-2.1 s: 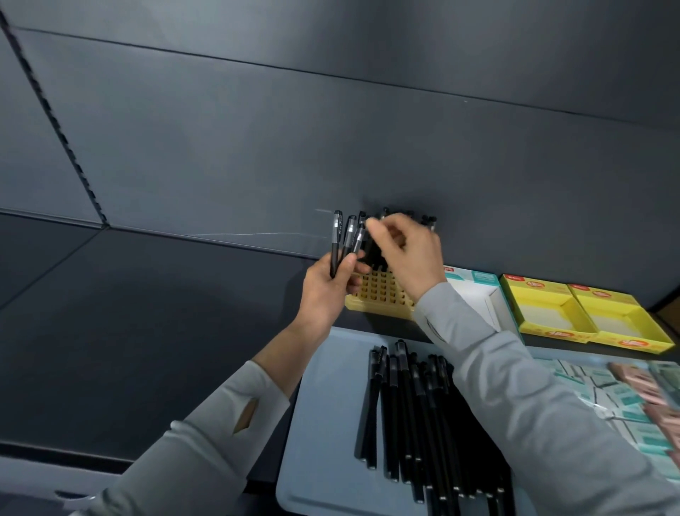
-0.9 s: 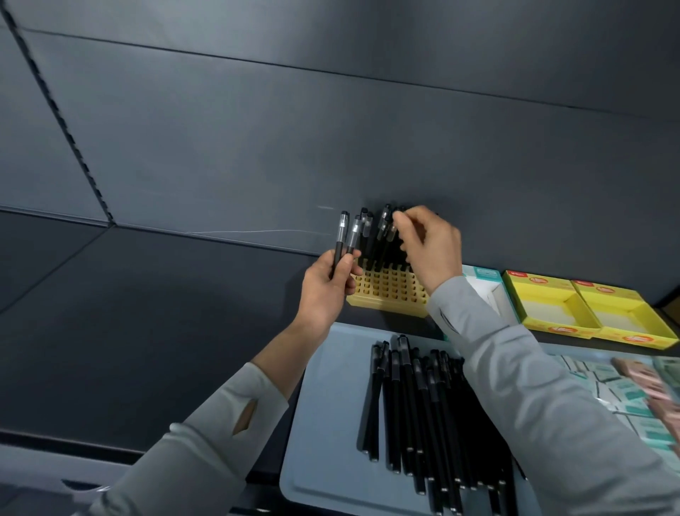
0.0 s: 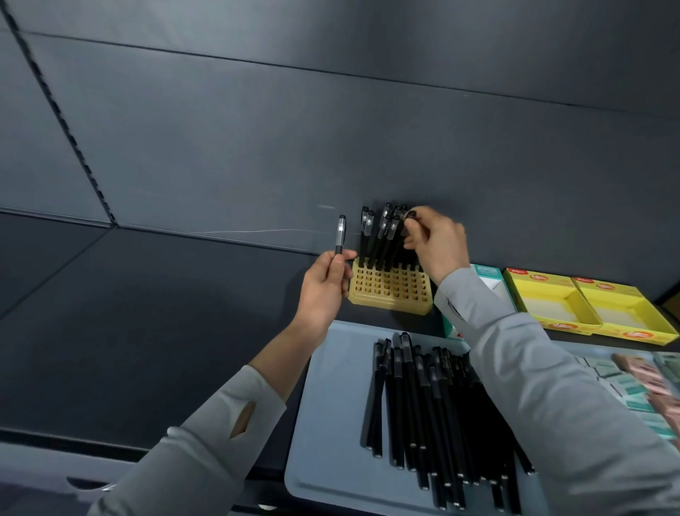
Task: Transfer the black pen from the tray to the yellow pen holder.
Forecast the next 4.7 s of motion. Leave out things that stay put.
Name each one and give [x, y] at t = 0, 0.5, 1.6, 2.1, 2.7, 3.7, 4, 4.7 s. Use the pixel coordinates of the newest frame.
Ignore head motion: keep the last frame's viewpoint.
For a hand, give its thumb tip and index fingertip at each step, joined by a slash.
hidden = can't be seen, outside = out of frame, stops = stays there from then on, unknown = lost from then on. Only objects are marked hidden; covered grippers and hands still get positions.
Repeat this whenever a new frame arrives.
black pen: [339, 245] [369, 254] [406, 245] hidden hidden hidden hidden hidden
bunch of black pens: [396, 400] [396, 400] [396, 400] [396, 400] [391, 367] [394, 322] [386, 305] [361, 277]
black pen: hidden hidden hidden hidden hidden hidden [407, 290] [427, 244]
left hand: [337, 256]/[355, 256] [368, 264]/[381, 262] [361, 310]/[373, 287] [424, 375]/[376, 326] [403, 398]/[370, 354] [424, 326]/[420, 313] [416, 306]/[419, 289] [383, 279]/[373, 270]
right hand: [411, 219]/[404, 222] [379, 226]/[378, 230] [417, 228]/[413, 222] [455, 337]/[457, 336] [434, 401]/[480, 403] [420, 293]/[418, 283] [407, 281]/[410, 272] [430, 227]/[437, 222]

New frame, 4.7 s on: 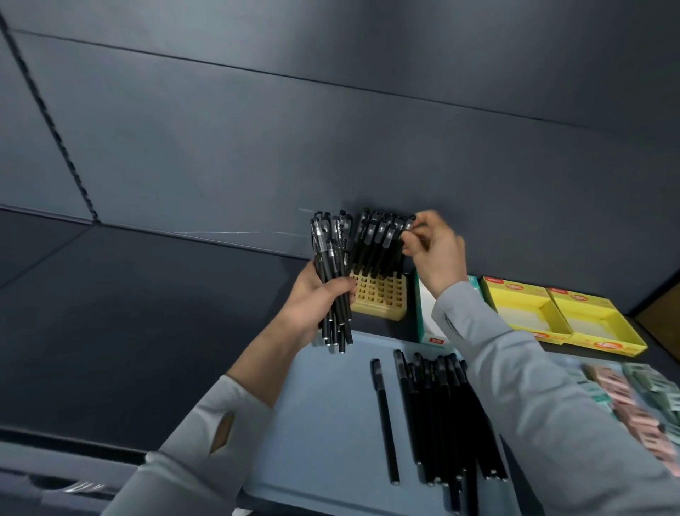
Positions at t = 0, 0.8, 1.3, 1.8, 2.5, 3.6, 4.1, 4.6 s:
bunch of black pens: [334, 279] [351, 280] [339, 276] [336, 275] [349, 273] [330, 267] [286, 274] [281, 268]
black pen: hidden hidden [423, 244] [404, 248] hidden hidden hidden hidden
black pen: hidden hidden hidden hidden hidden hidden [366, 244] [345, 245]
left hand: [355, 282]/[346, 272] [375, 281]/[375, 268] [362, 274]/[355, 272] [355, 270]/[352, 267] [372, 270]/[367, 264] [352, 268]/[346, 265] [308, 267]/[308, 265] [303, 267]/[299, 264]
right hand: [405, 233]/[410, 227] [366, 262]/[365, 265] [435, 221]/[436, 218] [410, 225]/[413, 224] [389, 233]/[396, 251] [389, 226]/[394, 234] [369, 226]/[379, 232] [349, 226]/[354, 232]

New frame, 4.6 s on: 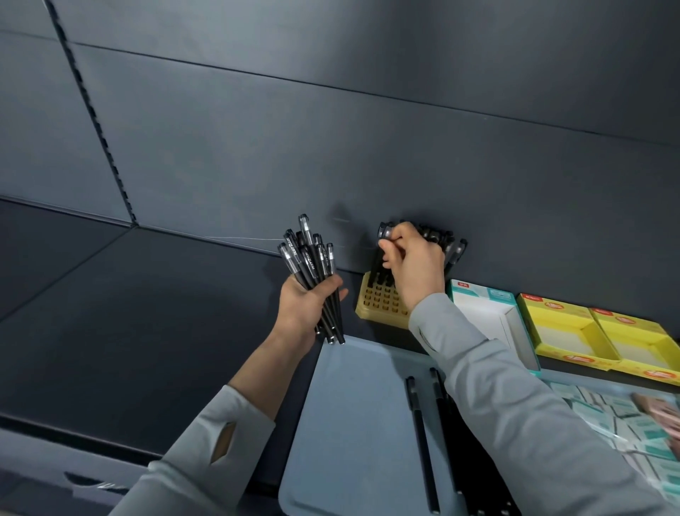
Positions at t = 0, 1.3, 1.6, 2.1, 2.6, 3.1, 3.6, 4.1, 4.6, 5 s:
bunch of black pens: [317, 279] [338, 284] [336, 284] [328, 273] [338, 284] [339, 284] [354, 286] [336, 284] [365, 287] [358, 293]
black pen: hidden [361, 324] [362, 324] [364, 276] [424, 258] [404, 265] hidden hidden hidden hidden
black pen: hidden hidden hidden hidden hidden hidden [400, 273] [414, 267] hidden hidden
black pen: hidden hidden hidden hidden hidden hidden hidden [353, 261] [387, 269] [447, 263]
left hand: [338, 279]/[334, 276] [358, 279]/[357, 279] [360, 281]/[359, 278] [357, 269]/[357, 268] [352, 275]/[355, 275] [355, 278]/[363, 280] [374, 279]/[379, 280] [353, 272]/[360, 279] [385, 281]/[387, 282] [380, 285]/[377, 287]
right hand: [386, 239]/[391, 245] [411, 241]/[414, 240] [403, 242]/[405, 241] [372, 285]/[373, 287] [424, 249]/[429, 256] [400, 260]/[405, 268] [415, 245]/[418, 254] [420, 249]/[427, 258] [408, 237]/[407, 243] [458, 239]/[465, 249]

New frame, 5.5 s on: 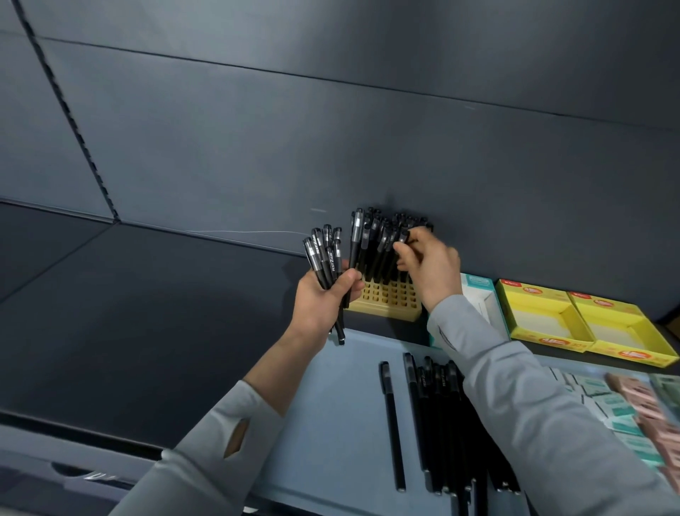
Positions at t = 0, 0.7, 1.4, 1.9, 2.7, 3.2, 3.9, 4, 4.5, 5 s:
bunch of black pens: [330, 279] [341, 285] [336, 285] [349, 288] [337, 277] [356, 277] [329, 270] [332, 272] [341, 276] [321, 276]
black pen: [354, 251] [415, 254] [409, 256] hidden hidden hidden hidden hidden hidden hidden
black pen: hidden hidden hidden [376, 282] [419, 258] hidden hidden hidden hidden hidden
black pen: hidden hidden hidden hidden hidden [376, 269] [436, 257] [434, 256] [420, 261] hidden
left hand: [352, 272]/[351, 267] [362, 276]/[365, 280] [351, 277]/[353, 275] [372, 281]/[374, 275] [351, 273]/[350, 268] [375, 273]/[377, 273] [338, 258]/[338, 268] [340, 261]/[341, 265] [350, 265]/[360, 261] [337, 265]/[345, 261]
right hand: [396, 242]/[404, 248] [428, 218]/[427, 229] [410, 237]/[414, 248] [387, 248]/[392, 260] [426, 241]/[421, 242] [389, 239]/[389, 239] [451, 236]/[459, 236] [447, 235]/[455, 235] [427, 239]/[442, 229] [375, 241]/[377, 241]

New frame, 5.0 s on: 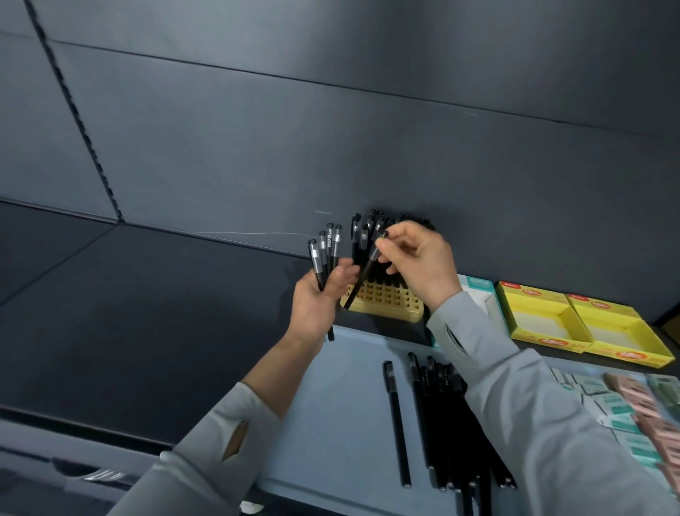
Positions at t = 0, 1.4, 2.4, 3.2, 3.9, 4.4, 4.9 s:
bunch of black pens: [326, 277] [331, 284] [316, 276] [346, 280] [330, 272] [352, 272] hidden
black pen: hidden [350, 270] [368, 254] hidden hidden hidden hidden
black pen: hidden hidden [327, 258] [366, 270] [387, 255] hidden hidden
left hand: [342, 265]/[350, 262] [343, 274]/[354, 276] [321, 271]/[330, 266] [356, 277]/[365, 272] [330, 271]/[343, 267] [355, 275]/[364, 269] [334, 270]/[350, 262]
right hand: [379, 242]/[381, 242] [358, 240]/[357, 240] [378, 227]/[377, 230] [376, 237]/[374, 235] [397, 230]/[394, 227] [392, 228]/[393, 229] [420, 227]/[421, 231]

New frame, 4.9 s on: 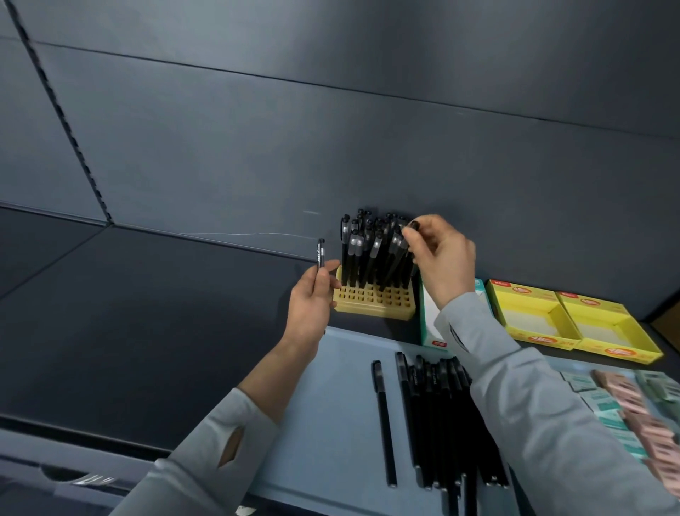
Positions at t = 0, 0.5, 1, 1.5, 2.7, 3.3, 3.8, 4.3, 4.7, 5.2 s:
black pen: [398, 256] [382, 260] hidden hidden hidden hidden hidden hidden hidden hidden
black pen: [321, 266] [330, 268] [365, 272] [402, 259] [400, 273] [400, 273] hidden hidden hidden hidden
bunch of black pens: hidden hidden hidden [416, 416] [416, 416] [368, 386] [370, 329] [370, 352] [360, 317] [323, 292]
black pen: hidden hidden hidden hidden hidden hidden hidden hidden [397, 314] [412, 257]
left hand: [322, 270]/[338, 262] [332, 273]/[346, 265] [367, 278]/[377, 269] [347, 307]/[362, 289] [463, 424]/[384, 364] [366, 396]/[362, 372] [390, 349]/[376, 339] [387, 361]/[383, 347] [377, 311]/[382, 308] [336, 287]/[333, 281]
right hand: [406, 226]/[409, 230] [379, 240]/[383, 241] [370, 247]/[371, 250] [419, 231]/[420, 235] [453, 387]/[458, 374] [428, 398]/[418, 373] [432, 327]/[425, 279] [399, 326]/[391, 294] [411, 281]/[412, 282] [421, 238]/[425, 239]

